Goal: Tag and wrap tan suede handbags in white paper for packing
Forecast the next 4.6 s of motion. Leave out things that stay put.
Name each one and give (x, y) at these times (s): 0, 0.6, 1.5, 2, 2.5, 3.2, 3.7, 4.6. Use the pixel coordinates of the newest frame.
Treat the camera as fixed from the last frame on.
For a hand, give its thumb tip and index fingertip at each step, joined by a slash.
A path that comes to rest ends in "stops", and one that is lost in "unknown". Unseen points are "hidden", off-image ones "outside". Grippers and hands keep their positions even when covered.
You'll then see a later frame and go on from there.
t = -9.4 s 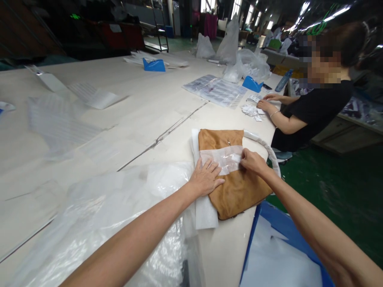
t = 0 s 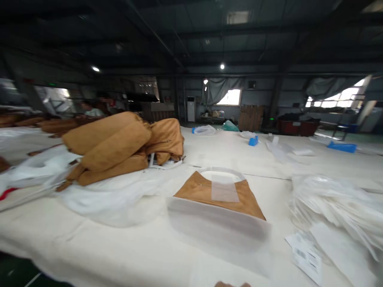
bundle of white foam tubes: hidden (249, 280) outside (259, 207) (279, 249) outside (269, 233) (248, 237)

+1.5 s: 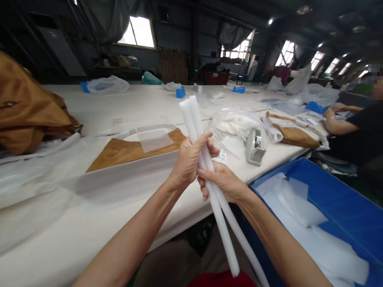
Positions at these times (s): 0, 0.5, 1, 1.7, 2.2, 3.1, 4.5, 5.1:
bundle of white foam tubes: (208, 175) (179, 141) (196, 160) (225, 196) (192, 157) (169, 165) (181, 160) (163, 159)
long white foam tube: (247, 247) (251, 254) (265, 234) (244, 223) (250, 254) hidden (254, 255) (268, 242)
left hand: (209, 128)/(205, 131) (174, 111)/(175, 116) unknown
right hand: (200, 172)/(201, 178) (226, 209)/(220, 215) (262, 197)/(260, 205) (219, 149)/(215, 143) (233, 209)/(227, 217) unknown

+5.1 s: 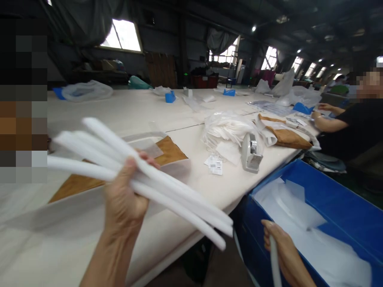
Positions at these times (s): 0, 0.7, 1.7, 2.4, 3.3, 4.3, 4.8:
bundle of white foam tubes: (147, 182) (221, 232) (168, 186) (219, 220) (164, 183) (220, 221) (215, 226)
long white foam tube: (275, 261) (260, 262) outside (249, 239) outside (257, 237) hidden
left hand: (146, 162)/(146, 160) (227, 207)/(218, 189) (172, 167)/(169, 167) (225, 199)/(219, 185) (161, 169)/(157, 160) (224, 202)/(218, 185) (223, 200)/(211, 178)
right hand: (266, 217)/(262, 221) (204, 162)/(195, 162) (243, 232)/(244, 244) (216, 155)/(210, 150) (238, 245)/(234, 251) (214, 156)/(210, 149) (192, 161)/(187, 159)

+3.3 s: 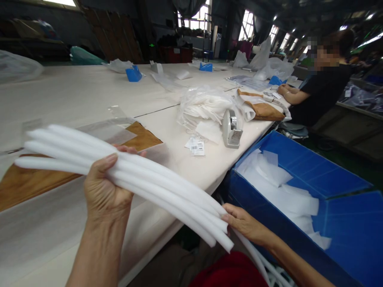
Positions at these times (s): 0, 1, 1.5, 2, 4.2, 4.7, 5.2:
bundle of white foam tubes: (135, 175) (205, 198) (196, 205) (196, 202) (169, 140) (167, 132) (170, 131)
long white foam tube: (254, 257) (238, 210) hidden hidden hidden hidden (249, 152)
left hand: (121, 160)/(114, 150) (203, 184)/(197, 167) (203, 181)/(189, 161) (202, 174)/(191, 163) (151, 95)/(147, 99) (141, 75)/(141, 81) (207, 105)/(220, 114)
right hand: (223, 217)/(220, 223) (186, 135)/(182, 128) (159, 145)/(155, 143) unknown

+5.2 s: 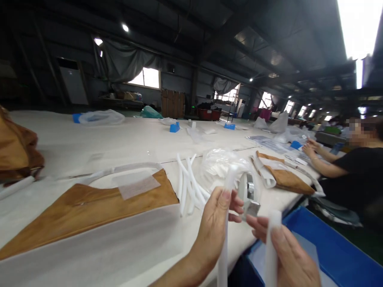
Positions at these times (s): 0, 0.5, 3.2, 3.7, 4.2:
bundle of white foam tubes: (225, 231) outside hidden (195, 239) (224, 226)
long white foam tube: (272, 251) outside hidden (248, 286) (246, 264)
left hand: (227, 191)/(238, 197) (215, 255)/(218, 232) unknown
right hand: (269, 227)/(255, 217) (219, 223)/(215, 207) unknown

